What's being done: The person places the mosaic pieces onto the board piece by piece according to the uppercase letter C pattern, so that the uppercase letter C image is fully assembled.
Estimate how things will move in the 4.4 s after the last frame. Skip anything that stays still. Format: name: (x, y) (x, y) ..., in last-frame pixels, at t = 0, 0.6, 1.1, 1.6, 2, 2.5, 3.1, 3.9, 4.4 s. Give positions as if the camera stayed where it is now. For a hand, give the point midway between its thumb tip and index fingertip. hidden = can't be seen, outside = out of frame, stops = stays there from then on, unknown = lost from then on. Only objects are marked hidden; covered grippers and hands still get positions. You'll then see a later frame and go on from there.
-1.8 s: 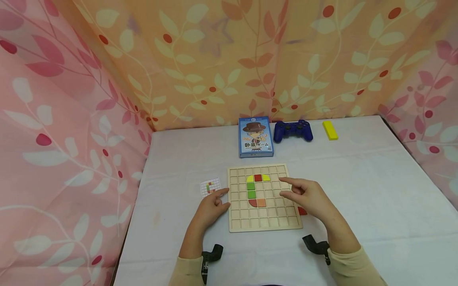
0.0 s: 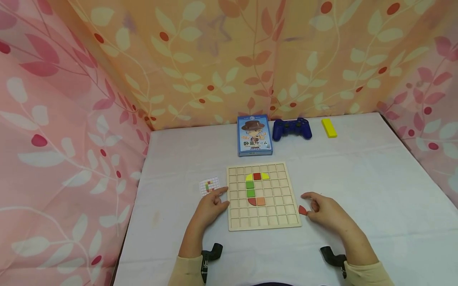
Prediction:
red quarter-circle mosaic piece: (303, 211) (302, 214) (304, 215) (303, 215) (304, 216) (306, 205) (299, 185) (272, 192) (271, 201)
right hand: (306, 208) (302, 218) (304, 220) (304, 219) (303, 219) (306, 210) (298, 190) (271, 197) (270, 203)

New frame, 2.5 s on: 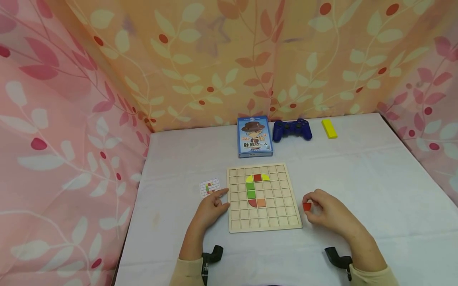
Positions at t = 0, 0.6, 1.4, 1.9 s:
red quarter-circle mosaic piece: (307, 207) (300, 187) (273, 193) (271, 203)
right hand: (306, 211) (298, 191) (272, 198) (270, 205)

